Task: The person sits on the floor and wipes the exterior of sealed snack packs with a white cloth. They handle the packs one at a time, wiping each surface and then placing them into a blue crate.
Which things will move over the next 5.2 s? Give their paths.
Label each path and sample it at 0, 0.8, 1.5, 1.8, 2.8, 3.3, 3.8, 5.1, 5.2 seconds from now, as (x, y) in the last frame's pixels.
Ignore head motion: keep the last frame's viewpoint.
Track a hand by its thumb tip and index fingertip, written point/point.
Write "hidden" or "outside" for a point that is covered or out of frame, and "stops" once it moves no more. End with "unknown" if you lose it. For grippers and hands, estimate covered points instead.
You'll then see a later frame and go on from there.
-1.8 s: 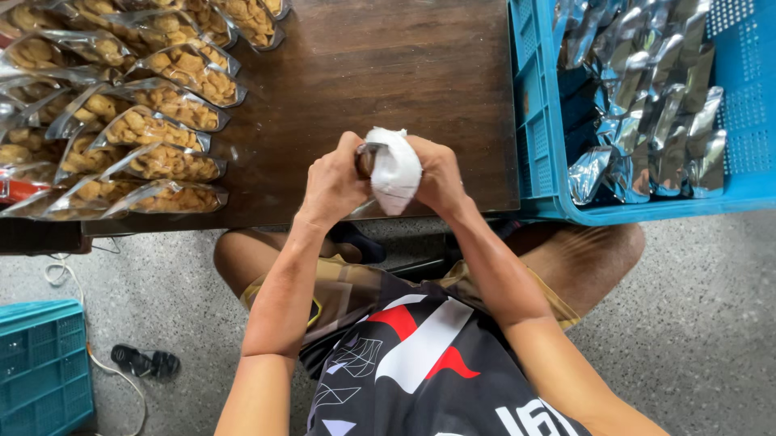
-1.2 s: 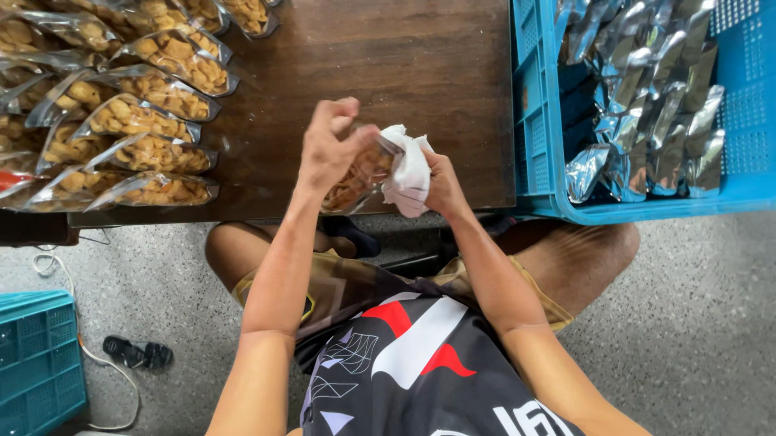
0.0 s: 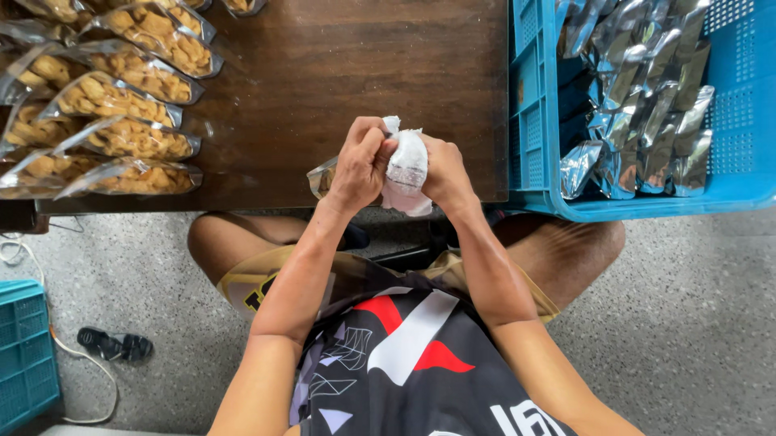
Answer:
white cloth: (407, 172) (378, 164) (412, 118) (505, 119) (709, 166) (565, 113) (450, 142) (433, 161) (419, 156)
clear and silver snack pack: (333, 177) (331, 155) (240, 7) stops
clear and silver snack pack: (580, 167) (580, 167) (580, 167) (591, 156) (621, 124) (512, 106) (403, 129) (371, 153) (371, 165)
left hand: (396, 142)/(386, 143) (347, 168)/(314, 136) (271, 16)/(212, 17) (363, 49)/(344, 32) (603, 114)/(607, 109) (517, 130)/(516, 120) (409, 148)/(410, 147) (385, 175)/(364, 143) (388, 175)/(373, 141)
right hand: (400, 159)/(402, 145) (373, 159)/(361, 135) (433, 105)/(436, 81) (534, 109)/(542, 88) (737, 146)/(753, 135) (486, 116)/(516, 67) (422, 141)/(425, 111) (401, 165)/(397, 143) (396, 163)/(393, 141)

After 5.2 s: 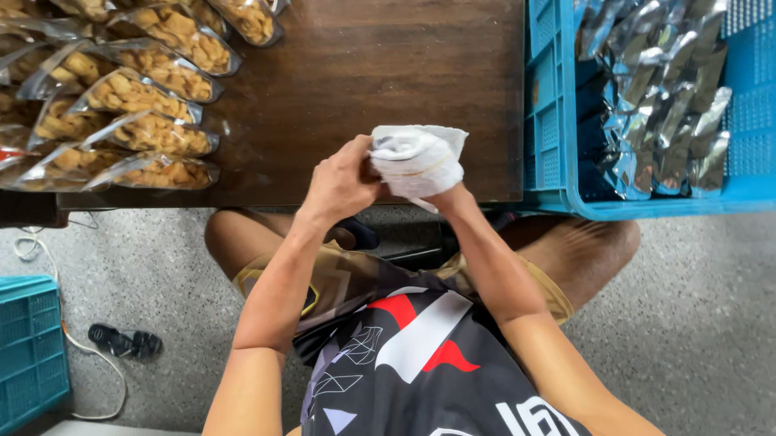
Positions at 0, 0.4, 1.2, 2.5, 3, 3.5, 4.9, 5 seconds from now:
white cloth: (417, 160) (441, 164) (437, 165) (429, 151) (362, 105) (403, 137) (752, 172) (747, 169)
clear and silver snack pack: (371, 167) (375, 159) (381, 148) (366, 148) (287, 56) (285, 42) (242, 47) (242, 47)
clear and silver snack pack: hidden hidden hidden hidden hidden hidden (674, 98) (697, 78)
left hand: (386, 176)/(373, 144) (383, 149)/(384, 130) (391, 134)/(380, 136) (363, 163)/(335, 132) (311, 91)/(280, 73) (313, 59)/(271, 63) (659, 99)/(658, 96) (690, 73)/(671, 69)
right hand: (396, 166)/(393, 145) (437, 155)/(425, 142) (411, 170)/(415, 138) (396, 170)/(403, 142) (357, 129)/(351, 106) (417, 143)/(412, 130) (774, 142)/outside (761, 133)/outside

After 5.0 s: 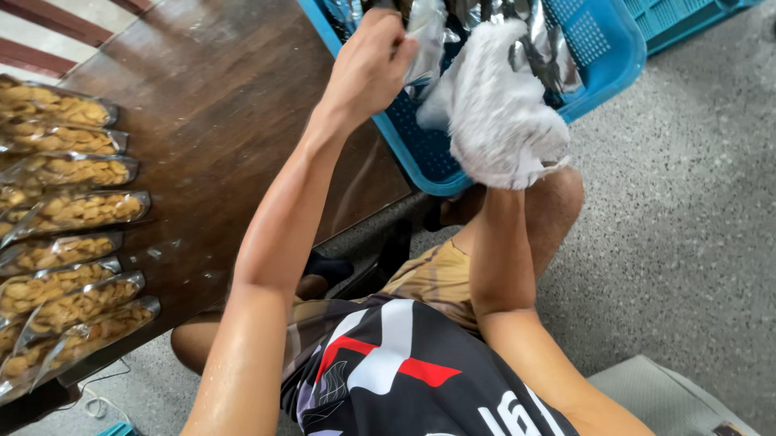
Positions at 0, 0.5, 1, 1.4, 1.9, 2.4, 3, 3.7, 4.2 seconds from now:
white cloth: (500, 109) (310, 195) (262, 274) (262, 291) (238, 292) (271, 269) (284, 259) (292, 248) (288, 253)
clear and silver snack pack: (422, 42) (220, 231) (186, 301) (186, 301) (209, 327) (210, 308) (198, 278) (199, 294) (192, 307)
left hand: (411, 44)/(397, 49) (228, 248)/(223, 261) (184, 316)/(178, 282) (224, 290)/(181, 278) (253, 302)/(220, 277) (254, 289)/(230, 264) (231, 239)/(234, 246) (240, 246)/(234, 255) (227, 257)/(223, 260)
right hand: (484, 75)/(498, 51) (245, 216)/(242, 183) (221, 301)/(188, 264) (221, 317)/(210, 295) (208, 306)/(198, 298) (230, 271)/(217, 260) (258, 253)/(221, 235) (256, 243)/(256, 238) (264, 259)/(256, 251)

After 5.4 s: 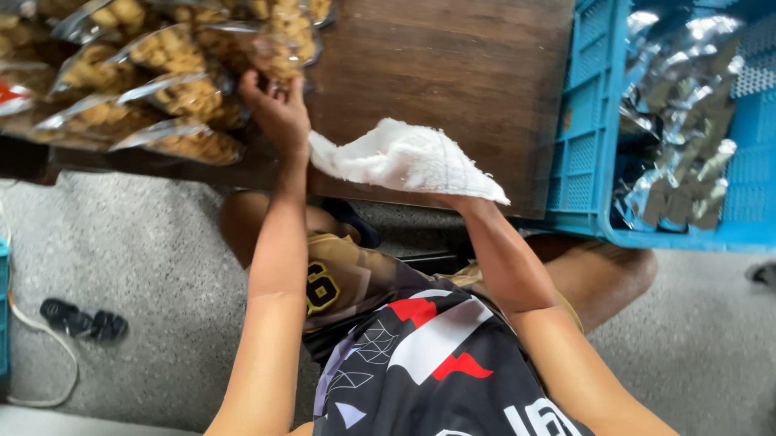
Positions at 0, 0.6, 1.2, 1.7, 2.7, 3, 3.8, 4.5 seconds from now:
white cloth: (406, 161) (705, 183) (761, 222) (763, 222) (539, 171) (527, 166) (471, 171) (474, 185)
clear and silver snack pack: hidden hidden (618, 127) (652, 126) (501, 138) (473, 150) (410, 178) (422, 149)
left hand: (295, 79)/(253, 72) (658, 132)/(626, 166) (638, 134)/(625, 142) (661, 131)/(643, 140) (482, 172)/(502, 166) (452, 191)/(457, 193) (431, 199)/(414, 155) (434, 140)/(408, 120)
right hand: (361, 156)/(375, 148) (682, 176)/(683, 175) outside/(774, 197) outside (490, 156)/(509, 134) (468, 168)/(479, 136) (432, 179)/(430, 153) (446, 166)/(447, 152)

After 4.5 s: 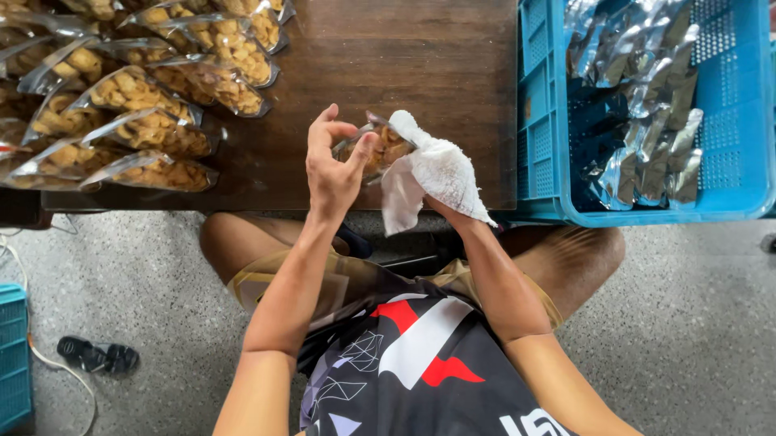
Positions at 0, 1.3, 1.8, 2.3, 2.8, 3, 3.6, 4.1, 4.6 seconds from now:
white cloth: (434, 176) (447, 173) (431, 169) (336, 151) (548, 132) (694, 174) (771, 211) (667, 152) (487, 147)
clear and silver snack pack: (376, 148) (364, 174) (380, 163) (249, 146) (228, 122) stops
clear and silver snack pack: hidden hidden hidden hidden hidden hidden (655, 130) (611, 140) (445, 131)
left hand: (381, 137)/(358, 123) (411, 147)/(405, 153) (375, 161)/(370, 151) (297, 151)/(248, 147) (371, 125)/(364, 117) (569, 120)/(555, 123) (629, 160)/(630, 157) (617, 140)/(644, 127) (451, 157)/(443, 172)
right hand: (405, 162)/(404, 148) (422, 163)/(417, 162) (415, 164)/(411, 162) (333, 164)/(319, 155) (533, 115)/(559, 85) (639, 137)/(678, 115) (725, 183)/outside (579, 146)/(641, 88) (430, 168)/(461, 105)

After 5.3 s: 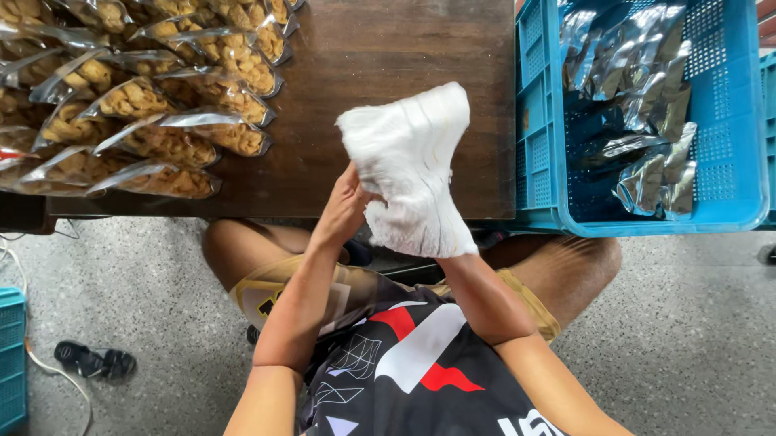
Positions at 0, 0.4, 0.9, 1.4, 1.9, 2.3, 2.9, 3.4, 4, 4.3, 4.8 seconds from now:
white cloth: (410, 163) (414, 212) (431, 197) (435, 174) (420, 175) (430, 182) (423, 190) (425, 189) (386, 168) (433, 160) (639, 171)
clear and silver snack pack: (364, 184) (391, 207) (369, 170) (355, 192) (367, 204) (375, 163) (340, 177) (331, 184) (241, 178) (217, 168) (217, 168)
left hand: (366, 183)/(379, 160) (334, 149)/(353, 129) (372, 190)/(352, 149) (370, 207)/(357, 181) (396, 200)/(391, 169) (388, 159)/(376, 151) (395, 154)/(383, 168) (395, 167)/(385, 171) (201, 184)/(213, 175) (178, 197)/(201, 176) (547, 120)/(548, 126)
right hand: (367, 198)/(362, 152) (371, 201)/(370, 176) (396, 199)/(401, 187) (397, 187)/(395, 174) (396, 189)/(392, 170) (415, 183)/(406, 176) (399, 186)/(393, 183) (398, 178)/(396, 180) (378, 198)/(377, 155) (420, 165)/(425, 126) (610, 149)/(638, 132)

